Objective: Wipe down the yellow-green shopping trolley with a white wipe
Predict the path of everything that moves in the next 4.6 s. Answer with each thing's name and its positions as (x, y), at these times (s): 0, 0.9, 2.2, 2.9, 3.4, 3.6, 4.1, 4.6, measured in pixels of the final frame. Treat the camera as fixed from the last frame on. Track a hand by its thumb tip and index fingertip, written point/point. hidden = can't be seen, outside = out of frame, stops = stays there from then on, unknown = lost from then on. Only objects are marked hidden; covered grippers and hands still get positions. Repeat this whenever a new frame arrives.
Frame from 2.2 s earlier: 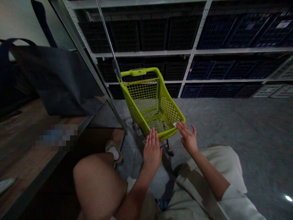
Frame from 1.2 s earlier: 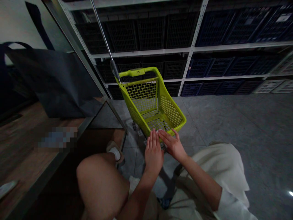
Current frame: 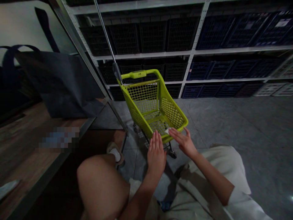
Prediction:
yellow-green shopping trolley: (154, 109) (154, 109) (154, 109) (154, 109) (155, 109) (154, 109) (154, 111) (154, 116)
white wipe: (168, 131) (172, 129) (164, 132) (162, 133) (163, 132) (181, 123) (175, 128) (148, 141)
left hand: (162, 149)/(160, 134) (163, 148)/(161, 133) (163, 149)/(162, 134) (161, 149)/(159, 134) (162, 150)/(160, 135) (163, 149)/(161, 134) (152, 147)/(149, 133) (132, 148)/(123, 135)
right hand: (182, 142)/(169, 132) (178, 143)/(170, 129) (171, 145)/(164, 132) (175, 145)/(163, 135) (173, 146)/(161, 136) (194, 130)/(182, 123) (186, 135)/(176, 129) (154, 149)/(147, 144)

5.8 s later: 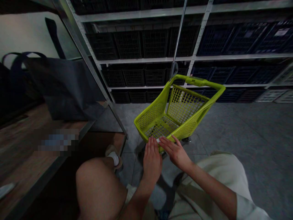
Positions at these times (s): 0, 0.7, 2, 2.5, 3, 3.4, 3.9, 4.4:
white wipe: (159, 141) (166, 138) (168, 135) (170, 135) (167, 135) (185, 126) stops
left hand: (158, 154)/(156, 139) (160, 159)/(159, 143) (162, 158)/(160, 143) stops
right hand: (168, 149)/(157, 143) (179, 151)/(166, 141) (176, 149)/(166, 136) (178, 149)/(168, 135) (176, 150)/(166, 136) (194, 141)/(185, 126) stops

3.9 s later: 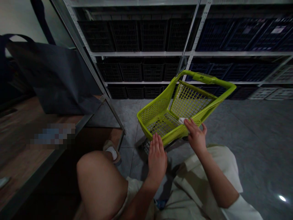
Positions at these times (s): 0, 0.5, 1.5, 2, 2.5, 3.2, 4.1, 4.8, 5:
white wipe: (182, 120) (184, 120) (161, 135) (172, 129) (177, 125) (164, 134) (166, 132) (182, 123) (176, 126)
right hand: (191, 135)/(182, 120) (192, 134)/(183, 119) (171, 148)/(160, 135) (181, 143)/(171, 127) (184, 141)/(175, 125) (177, 148)/(163, 135) (177, 147)/(164, 133) (191, 137)/(181, 122) (183, 142)/(173, 127)

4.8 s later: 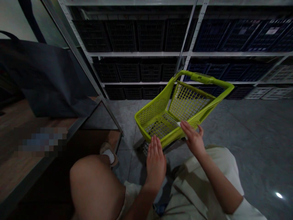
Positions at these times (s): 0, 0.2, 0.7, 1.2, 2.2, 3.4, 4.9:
white wipe: (180, 124) (175, 128) (171, 129) (170, 131) (170, 131) (175, 127) (182, 123)
right hand: (190, 139)/(179, 124) (182, 144)/(171, 128) (178, 144)/(167, 130) (177, 146)/(165, 132) (176, 146)/(165, 132) (184, 141)/(173, 127) (188, 137)/(179, 122)

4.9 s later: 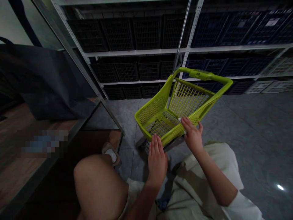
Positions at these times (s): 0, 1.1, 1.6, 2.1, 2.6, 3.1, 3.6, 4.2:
white wipe: (181, 120) (163, 133) (163, 133) (165, 133) (165, 133) (164, 134) (164, 133) (170, 128)
right hand: (187, 134)/(178, 120) (172, 146)/(159, 135) (171, 146)/(158, 137) (173, 147)/(159, 136) (174, 147)/(159, 136) (173, 147)/(159, 135) (174, 147)/(159, 136) (182, 141)/(168, 127)

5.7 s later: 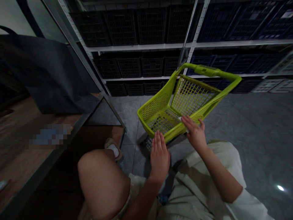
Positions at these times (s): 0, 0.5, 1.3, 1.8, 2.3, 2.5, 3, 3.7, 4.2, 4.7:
white wipe: (181, 119) (184, 117) (168, 130) (170, 127) (172, 126) (186, 117) (187, 116) (184, 119) stops
right hand: (189, 133)/(179, 118) (192, 131)/(182, 117) (178, 144)/(163, 133) (182, 139)/(168, 128) (184, 140)/(171, 127) (193, 131)/(185, 115) (195, 130)/(186, 115) (187, 136)/(180, 119) (190, 133)/(183, 116) (189, 131)/(182, 116)

